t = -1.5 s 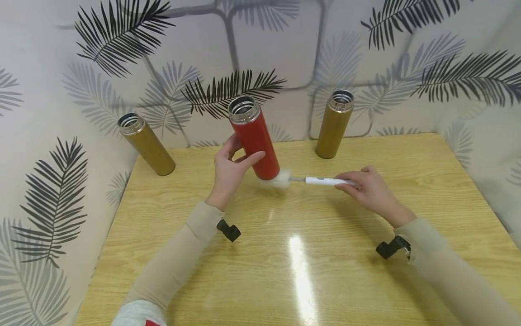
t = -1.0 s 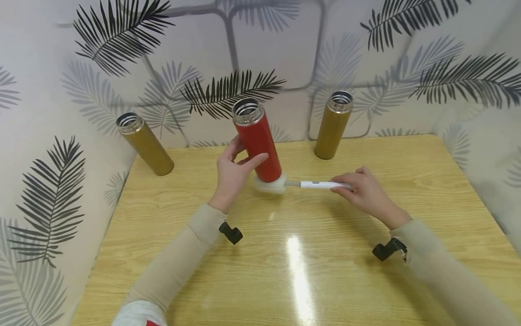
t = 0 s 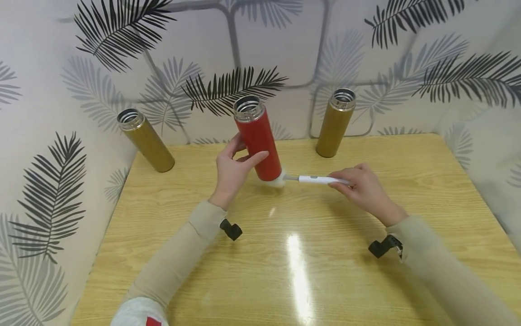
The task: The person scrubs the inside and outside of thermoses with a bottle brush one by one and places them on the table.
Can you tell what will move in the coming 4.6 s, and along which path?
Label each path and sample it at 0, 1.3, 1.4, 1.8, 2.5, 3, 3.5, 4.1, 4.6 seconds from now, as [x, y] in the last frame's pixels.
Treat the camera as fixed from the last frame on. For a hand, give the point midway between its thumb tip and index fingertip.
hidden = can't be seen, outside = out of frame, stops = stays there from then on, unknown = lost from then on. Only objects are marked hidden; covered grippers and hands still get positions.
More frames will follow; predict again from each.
red thermos: [259, 139] [186, 136] [185, 136] [182, 137] stops
white bottle brush: [305, 179] [318, 189] [318, 189] [319, 188] [319, 188] [325, 179] [347, 171] [379, 173] [390, 176]
left hand: [260, 141] [194, 136] [194, 136] [190, 137] [187, 139] [186, 153] [214, 159] [257, 148] [291, 135]
right hand: [326, 181] [340, 192] [339, 192] [340, 191] [341, 192] [346, 187] [370, 180] [407, 175] [416, 170]

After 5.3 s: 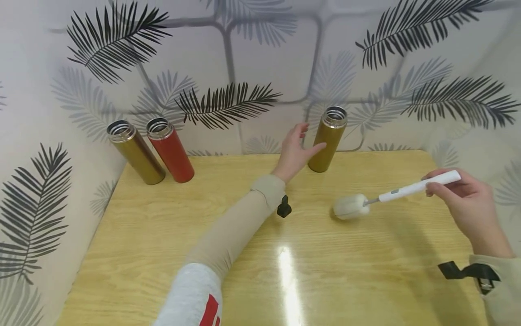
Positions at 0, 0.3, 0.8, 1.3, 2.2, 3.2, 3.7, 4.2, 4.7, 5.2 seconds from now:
gold thermos: [327, 140] [327, 140] [328, 140] [318, 148] [286, 183] [282, 198] stops
white bottle brush: [394, 194] [396, 192] [396, 194] [390, 195] [371, 190] [368, 183] [391, 157] [392, 139] [352, 144] [327, 143]
left hand: [314, 135] [320, 134] [326, 133] [317, 139] [287, 173] [282, 189] [283, 190] stops
right hand: [416, 178] [416, 175] [415, 176] [410, 176] [390, 168] [388, 161] [425, 139] [437, 120] [386, 121] [346, 116]

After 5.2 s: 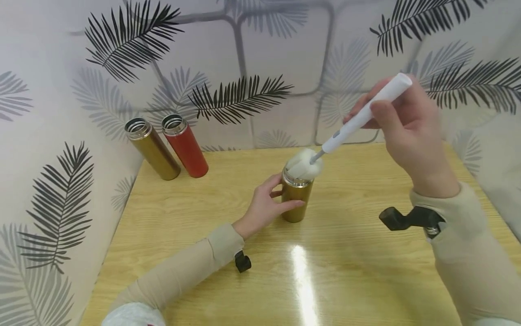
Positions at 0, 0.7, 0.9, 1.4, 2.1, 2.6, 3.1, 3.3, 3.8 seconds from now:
gold thermos: [296, 191] [297, 192] [297, 190] [302, 178] [285, 174] [290, 178] [287, 178] [283, 176] [290, 175]
white bottle brush: [342, 134] [320, 157] [319, 159] [320, 165] [326, 161] [310, 172] [316, 170] [326, 163] [310, 171]
left hand: [297, 185] [297, 185] [299, 185] [303, 178] [287, 175] [290, 179] [285, 179] [283, 177] [288, 177]
right hand: [361, 106] [325, 136] [325, 138] [325, 157] [352, 153] [324, 170] [341, 157] [355, 150] [323, 165]

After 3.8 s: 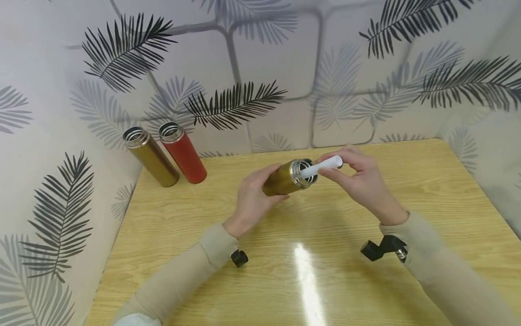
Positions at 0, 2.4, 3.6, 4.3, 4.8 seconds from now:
gold thermos: [286, 178] [266, 177] [265, 172] [261, 174] [269, 181]
white bottle brush: [304, 174] [372, 139] [358, 151] [358, 159] [358, 144]
left hand: [284, 180] [271, 175] [271, 170] [270, 171] [278, 178]
right hand: [317, 168] [410, 132] [385, 140] [388, 142] [392, 133]

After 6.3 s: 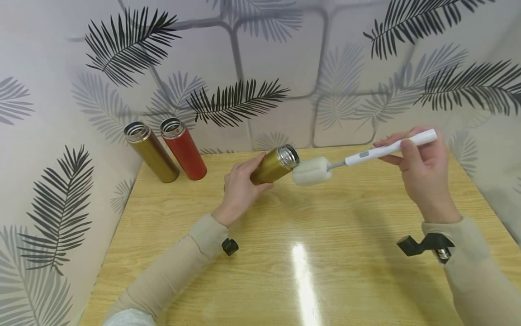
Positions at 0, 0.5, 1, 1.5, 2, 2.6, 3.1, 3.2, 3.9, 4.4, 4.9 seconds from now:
gold thermos: [265, 169] [267, 171] [271, 177] [271, 176] [274, 177] [278, 177] [268, 167] [266, 162] [271, 167] [277, 178] [277, 177]
white bottle brush: [362, 157] [368, 150] [361, 142] [340, 147] [332, 155] [326, 160] [321, 184] [320, 189] [323, 179] [329, 161] [328, 161]
left hand: [270, 168] [269, 162] [271, 166] [268, 163] [269, 163] [270, 163] [261, 155] [259, 152] [263, 157] [274, 170] [274, 169]
right hand: [392, 142] [403, 139] [396, 140] [375, 155] [355, 166] [345, 172] [340, 190] [339, 192] [342, 184] [345, 171] [344, 171]

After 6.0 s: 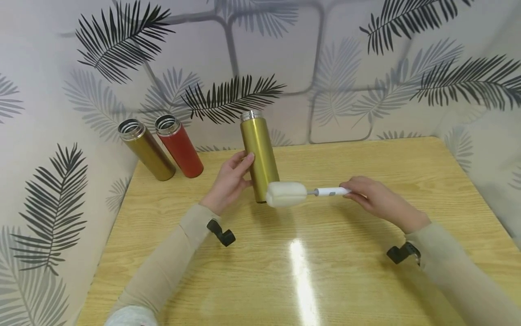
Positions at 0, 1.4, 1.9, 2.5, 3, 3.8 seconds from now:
gold thermos: [260, 157] [275, 177] [271, 169] [261, 157] [266, 158] [271, 172]
white bottle brush: [321, 192] [328, 156] [321, 166] [321, 186] [323, 181] [321, 160]
left hand: [256, 154] [271, 171] [266, 164] [257, 154] [260, 156] [268, 168]
right hand: [338, 191] [343, 167] [337, 174] [337, 187] [340, 182] [339, 166]

